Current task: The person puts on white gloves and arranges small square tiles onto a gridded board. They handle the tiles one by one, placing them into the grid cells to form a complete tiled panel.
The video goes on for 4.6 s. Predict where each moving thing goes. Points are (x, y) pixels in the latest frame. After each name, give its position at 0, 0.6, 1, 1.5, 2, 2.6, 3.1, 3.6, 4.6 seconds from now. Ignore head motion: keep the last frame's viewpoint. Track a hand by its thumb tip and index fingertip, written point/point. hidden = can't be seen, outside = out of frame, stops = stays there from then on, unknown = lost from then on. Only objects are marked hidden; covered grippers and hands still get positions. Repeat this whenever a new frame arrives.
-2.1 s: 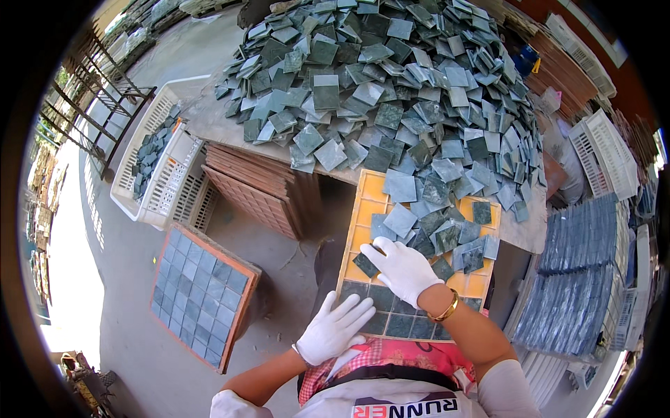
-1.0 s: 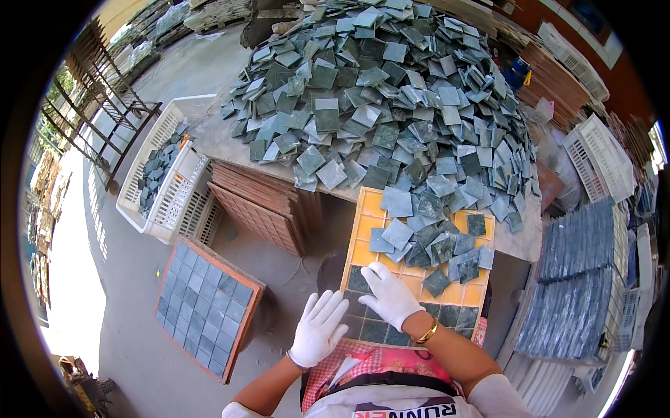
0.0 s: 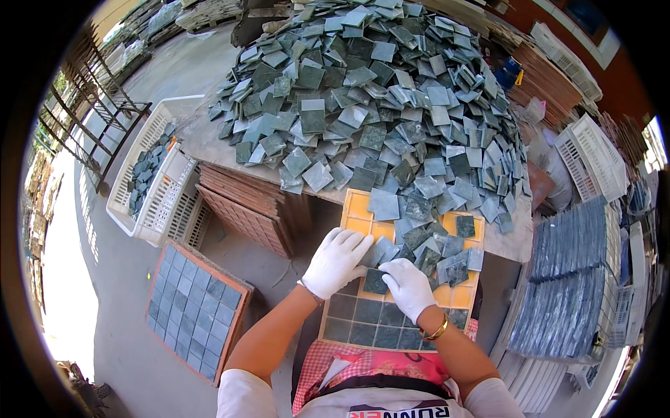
gray-green square tile: (368, 254) (349, 268) (359, 255) (355, 253) (357, 257) hidden hidden hidden hidden
left hand: (363, 271)/(372, 239) (347, 284)/(349, 254) (357, 267)/(355, 251) (350, 259)/(351, 238) (355, 270)/(358, 245) (373, 270)/(378, 236) (359, 269)/(367, 241) (352, 269)/(356, 240) (357, 258)/(345, 224)
right hand: (384, 279)/(383, 269) (381, 287)/(388, 265) (386, 260)/(390, 242) (391, 253)/(385, 239) (385, 262)/(390, 245) (426, 278)/(442, 244) (415, 279)/(430, 254) (408, 246)/(412, 226) (403, 264)/(406, 250)

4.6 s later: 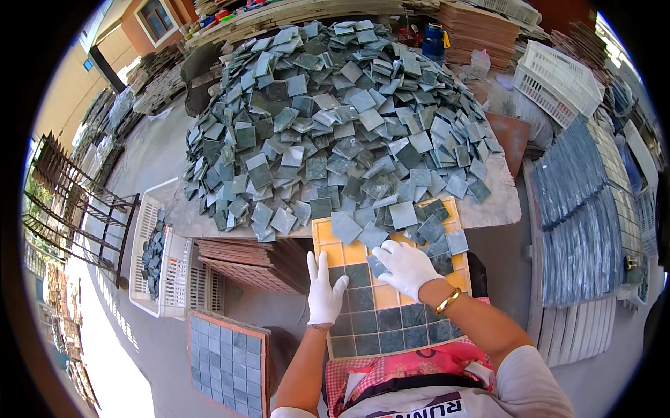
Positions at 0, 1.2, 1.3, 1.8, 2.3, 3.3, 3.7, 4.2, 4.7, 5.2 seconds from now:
blue-gray square tile: (456, 242) (456, 242) (456, 242) (456, 242) (456, 242) (456, 242) (456, 242) (456, 242) (455, 246) (458, 277)
dark green square tile: hidden hidden hidden hidden hidden (437, 267) (435, 268) (428, 287) stops
left hand: (343, 279)/(322, 253) (388, 311)/(385, 284) (388, 311)/(388, 285) (409, 288)/(396, 260) (390, 288)/(382, 260) (377, 287)/(372, 263) (395, 295)/(397, 263) (399, 316)/(383, 276) (414, 293)/(404, 257) (426, 261)/(431, 236)
right hand: (385, 271)/(382, 257) (413, 298)/(411, 277) (413, 297)/(408, 270) (422, 269)/(412, 253) (399, 289)/(392, 267) (405, 297)/(409, 289) (442, 282)/(441, 257) (434, 298)/(432, 278) (461, 257)/(455, 229) (457, 274)/(452, 267)

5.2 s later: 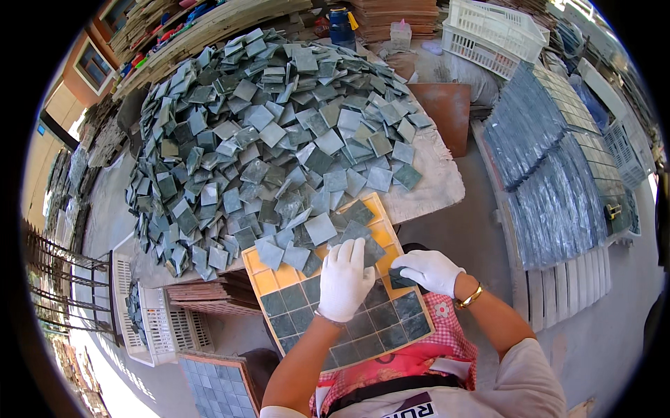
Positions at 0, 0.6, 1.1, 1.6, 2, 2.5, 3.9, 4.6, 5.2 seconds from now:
mottled green square tile: (355, 233) (355, 233) (355, 233) (355, 233) (364, 235) (384, 252) hidden hidden hidden
left hand: (364, 267)/(360, 241) (328, 290)/(333, 273) (328, 278)/(329, 268) (344, 294)/(338, 269) (343, 283)/(333, 253) (344, 258)/(338, 229) (371, 260)/(357, 236) (363, 249)/(356, 235) (318, 261)/(308, 241)
right hand: (402, 273)/(396, 265) (371, 277)/(362, 254) (365, 263)/(362, 257) (370, 263)/(363, 239) (371, 253)/(366, 224) (394, 263)/(381, 242) (369, 226)/(356, 205) (373, 222)/(361, 202) (347, 236)/(339, 218)

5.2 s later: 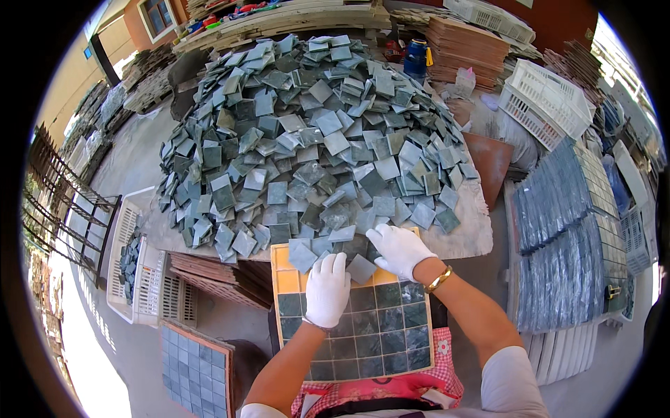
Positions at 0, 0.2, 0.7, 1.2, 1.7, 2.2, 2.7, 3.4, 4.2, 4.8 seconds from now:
dark green square tile: hidden hidden hidden hidden (352, 251) (355, 250) (382, 246) (392, 260) (380, 302) (380, 302)
left hand: (346, 274)/(344, 253) (370, 283)/(357, 258) (345, 280)/(346, 273) (380, 263)/(371, 243) (339, 276)/(335, 247) (377, 292)/(364, 270) (374, 284)/(364, 260) (332, 266)/(330, 253) (337, 305)/(333, 292) (329, 286)/(302, 265)
right hand: (379, 259)/(377, 240) (389, 264)/(391, 242) (389, 281)/(385, 261) (395, 244)/(394, 231) (387, 253)/(383, 234) (365, 258)/(354, 236) (386, 257)/(385, 229) (399, 273)/(392, 250) (378, 278)/(379, 262) (346, 256)/(350, 232)

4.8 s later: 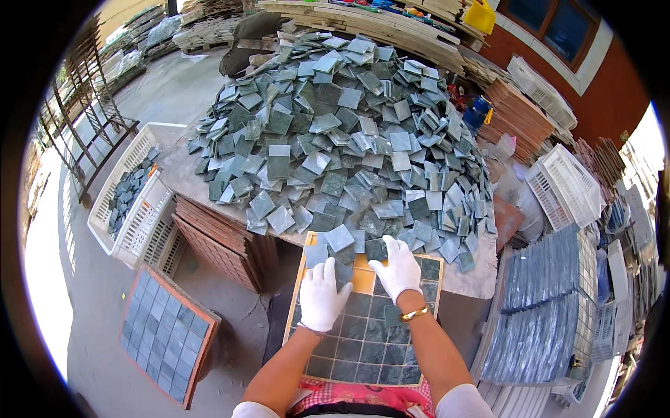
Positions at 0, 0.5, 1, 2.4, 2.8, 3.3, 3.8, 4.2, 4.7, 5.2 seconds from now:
left hand: (346, 288)/(329, 261) (349, 303)/(342, 273) (362, 290)/(363, 277) (329, 266)/(315, 240) (317, 281)/(320, 261) (315, 290)/(310, 269) (313, 265)/(314, 260) (326, 286)/(325, 272) (330, 308)/(330, 292) (324, 300)/(323, 284)
right hand: (371, 264)/(382, 244) (369, 273)/(376, 248) (401, 293)/(408, 267) (340, 263)/(354, 242) (374, 294)/(380, 268) (346, 268)/(349, 253) (342, 280)/(344, 259) (343, 286)/(344, 272) (337, 247)/(333, 236) (332, 241)/(331, 235)

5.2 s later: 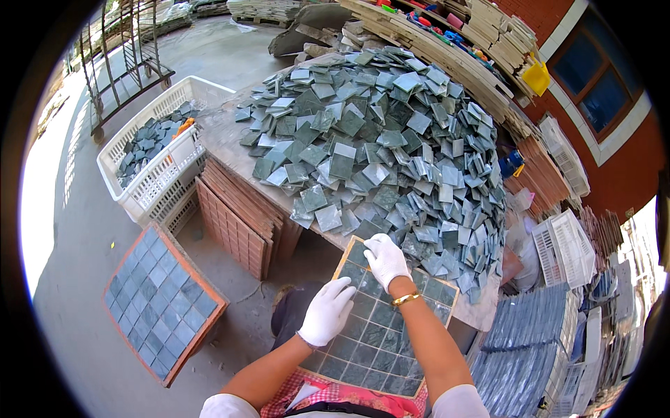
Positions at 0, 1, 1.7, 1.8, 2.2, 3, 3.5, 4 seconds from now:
left hand: (351, 304)/(355, 288) (376, 264)/(379, 244) (371, 285)/(376, 262) (372, 280)/(380, 258) (371, 274)/(381, 252) (359, 312)/(358, 276) (324, 312)/(323, 285) (354, 313)/(363, 297)
right hand: (368, 250)/(367, 243) (397, 265)/(393, 261) (405, 264)/(408, 257) (411, 264)/(412, 258) (401, 275)/(405, 264) (385, 317)/(399, 291) (375, 328)/(396, 300) (406, 306)/(423, 286)

